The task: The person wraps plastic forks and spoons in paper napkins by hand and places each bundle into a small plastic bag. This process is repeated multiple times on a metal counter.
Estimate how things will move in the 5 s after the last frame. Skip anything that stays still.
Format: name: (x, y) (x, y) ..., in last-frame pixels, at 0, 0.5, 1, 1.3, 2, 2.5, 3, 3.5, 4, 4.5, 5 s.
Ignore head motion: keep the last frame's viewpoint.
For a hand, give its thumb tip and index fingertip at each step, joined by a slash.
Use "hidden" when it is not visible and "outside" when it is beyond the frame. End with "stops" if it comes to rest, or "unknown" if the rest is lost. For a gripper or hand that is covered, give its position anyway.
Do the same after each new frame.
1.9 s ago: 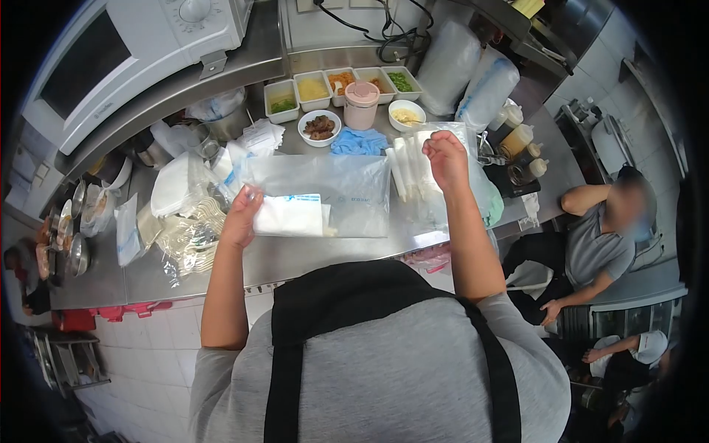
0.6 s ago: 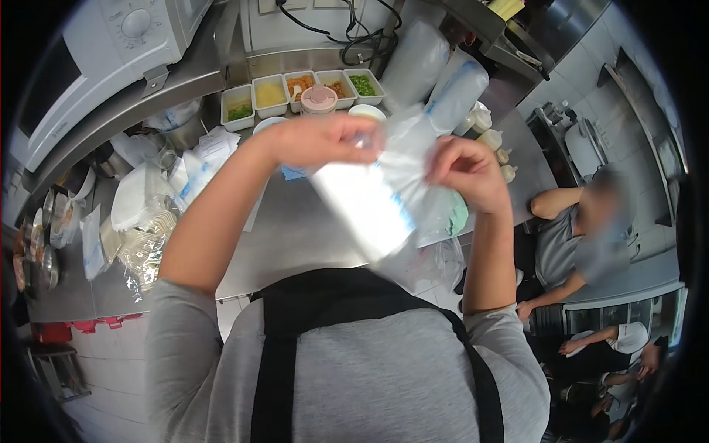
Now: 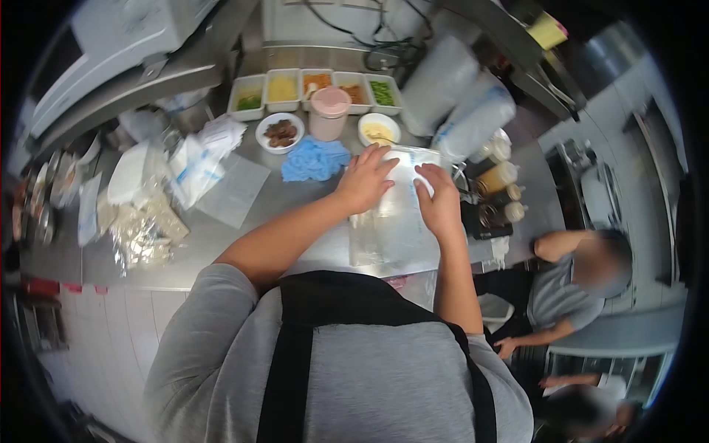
cream plastic fork: hidden hidden hidden hidden (207, 226) (274, 241) (293, 217) (306, 184) (297, 206) (296, 228) (280, 220)
cream plastic spoon: hidden hidden hidden hidden hidden hidden (244, 236) (260, 241) stops
left hand: (391, 184)/(396, 162) (259, 237)/(256, 217) (157, 250)/(157, 244) (159, 247)/(160, 242) (157, 246)/(155, 242) (231, 253)/(231, 250) (215, 243)/(221, 221) (236, 254)/(237, 241) (213, 254)/(204, 236) stops
right hand: (416, 184)/(421, 168) (356, 193)/(379, 158) (347, 160)/(350, 152) (191, 237)/(192, 231) (235, 230)/(236, 228) (278, 235)/(275, 220) (300, 225)/(297, 217) (311, 189)/(309, 184) (298, 205)/(302, 197) (298, 229)/(301, 222) (283, 227)/(284, 221)

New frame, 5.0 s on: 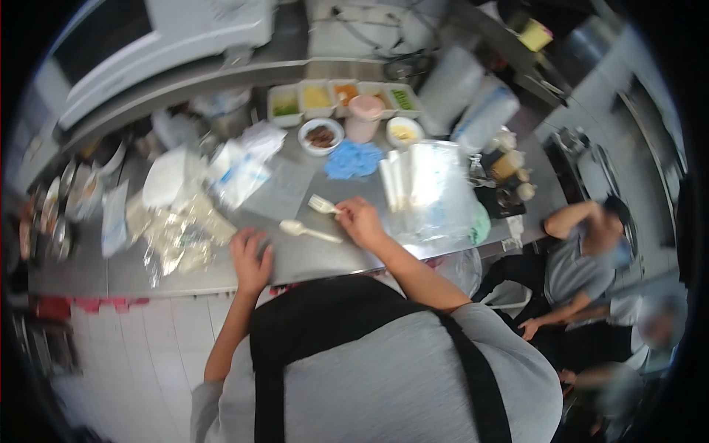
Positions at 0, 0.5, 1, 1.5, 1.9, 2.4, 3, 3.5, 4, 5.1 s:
cream plastic fork: (336, 210) (302, 230) (330, 218) (334, 216) (365, 193) (303, 215) hidden hidden hidden hidden
cream plastic spoon: (309, 231) (306, 231) (333, 219) (337, 218) (367, 194) (304, 215) hidden hidden hidden hidden
white paper napkin: hidden hidden hidden (164, 172) (308, 208) (302, 225) (313, 212) (312, 203) (315, 213) (377, 207)
left hand: (268, 249)/(262, 234) (248, 242)/(244, 229) (166, 200)/(165, 187) (161, 179)/(160, 176) (313, 242)/(316, 232) (304, 255)/(310, 245) (300, 217)/(301, 201) (295, 204)/(293, 192) (296, 205)/(294, 193) (233, 185)/(220, 178)
right hand: (339, 216)/(339, 211) (309, 236)/(309, 231) (337, 223)/(338, 219) (342, 222)/(343, 218) (372, 200)/(373, 197) (311, 221)/(312, 214) (324, 214)/(329, 210) (319, 197)/(320, 185) (321, 212)/(319, 200) (388, 209)/(375, 205)

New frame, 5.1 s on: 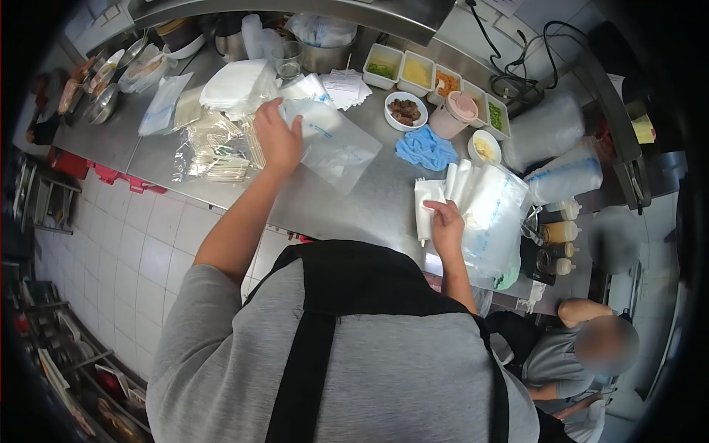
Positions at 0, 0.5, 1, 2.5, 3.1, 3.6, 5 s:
clear plastic bag with blue stripe: (329, 142) (329, 133) (321, 128) (340, 199) (381, 188) (397, 153) (369, 208)
white paper napkin: (429, 207) (460, 241) (457, 229) (386, 204) (439, 201) (396, 181) (356, 226)
left hand: (298, 117)/(289, 104) (420, 161)/(424, 151) (357, 155)/(352, 148) (364, 198)/(352, 198) (359, 181)/(377, 166) (391, 219)/(427, 192) (352, 174)/(357, 161)
right hand: (438, 215)/(428, 204) (468, 256)/(459, 240) (462, 238)/(457, 227) (383, 208)/(388, 204) (427, 207)/(439, 199) (402, 210)/(403, 188) (362, 224)/(351, 209)

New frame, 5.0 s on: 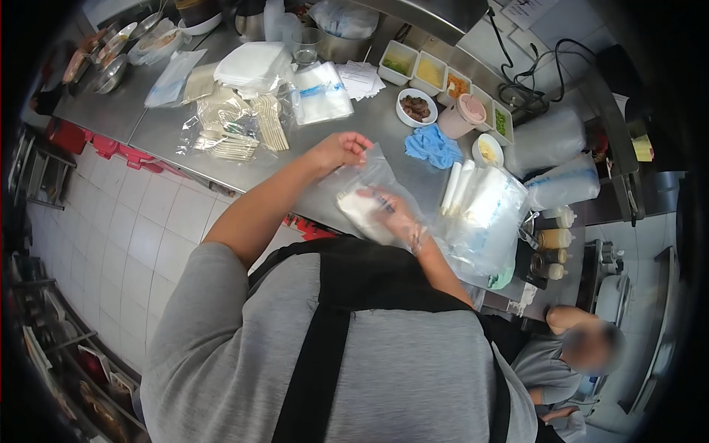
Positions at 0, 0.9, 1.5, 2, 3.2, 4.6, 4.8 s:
clear plastic bag with blue stripe: (377, 197) (362, 188) (356, 186) (349, 189) (364, 134) (518, 218) (497, 211)
white paper napkin: (363, 213) (343, 192) (336, 189) (331, 186) (334, 143) (503, 201) (488, 190)
left hand: (363, 161)/(368, 150) (350, 152)/(349, 150) (328, 171)/(343, 153) (332, 151)/(331, 149) (319, 119)/(319, 112) (480, 205)/(497, 192) (434, 204)/(448, 188)
right hand: (369, 211)/(360, 195) (369, 214)/(351, 191) (355, 201)/(343, 187) (350, 211)/(330, 185) (461, 200)/(500, 179) (541, 212)/(546, 204) (482, 191)/(503, 175)

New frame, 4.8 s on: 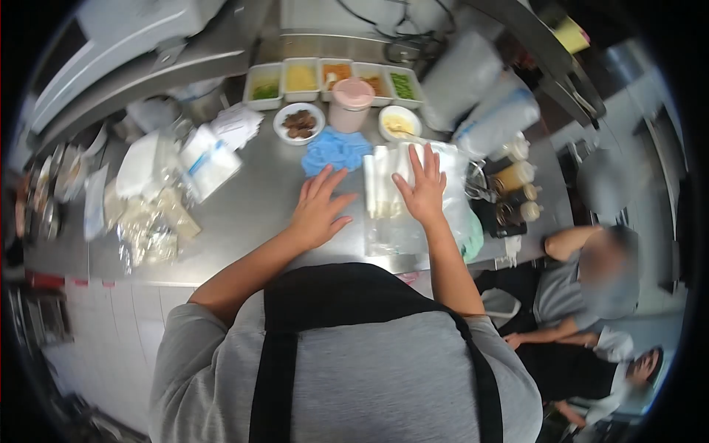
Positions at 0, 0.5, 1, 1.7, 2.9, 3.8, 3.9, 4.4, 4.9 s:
cream plastic fork: hidden hidden hidden (249, 201) (308, 176) (245, 231) (248, 235) (253, 228) (256, 225)
cream plastic spoon: hidden hidden hidden hidden (265, 230) (248, 234) (250, 238) (253, 231) (256, 228)
left hand: (348, 220)/(354, 197) (235, 266)/(227, 252) (168, 251)/(166, 246) (196, 256)/(197, 248) (251, 244)/(251, 237) (157, 261)/(151, 255) (143, 243)/(138, 236) (129, 191)/(129, 182) (131, 191)/(130, 184)
right hand: (399, 176)/(414, 148) (392, 142)/(400, 127) (194, 226)/(193, 219) (269, 208)/(269, 203) (314, 179)/(315, 178) (257, 235)/(251, 228) (257, 236)/(252, 228) (263, 234)/(259, 225) (265, 234)/(261, 222)

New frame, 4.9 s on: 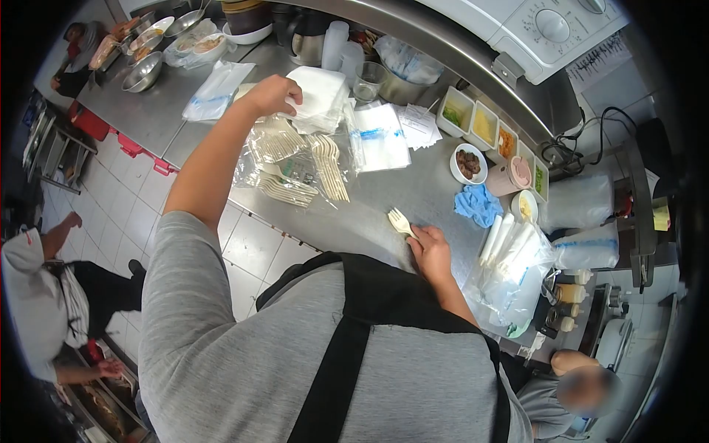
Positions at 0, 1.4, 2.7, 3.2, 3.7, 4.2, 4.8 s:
cream plastic fork: (407, 228) (422, 231) hidden hidden hidden hidden hidden
cream plastic spoon: (405, 230) (421, 232) hidden hidden hidden hidden hidden
white paper napkin: (314, 91) (409, 242) (433, 237) (468, 265) (464, 255) (458, 253) (456, 252)
left hand: (292, 110)/(296, 103) (385, 267)/(395, 258) (427, 221)/(430, 216) (465, 207)/(471, 196) (376, 132)/(376, 117) (389, 136)/(381, 129) (379, 134)/(384, 131)
right hand: (411, 240)/(414, 228) (425, 243)/(428, 236) (434, 229)/(439, 205) (474, 266)/(484, 248) (471, 255)/(480, 235) (467, 256)/(465, 238) (464, 255)/(465, 236)

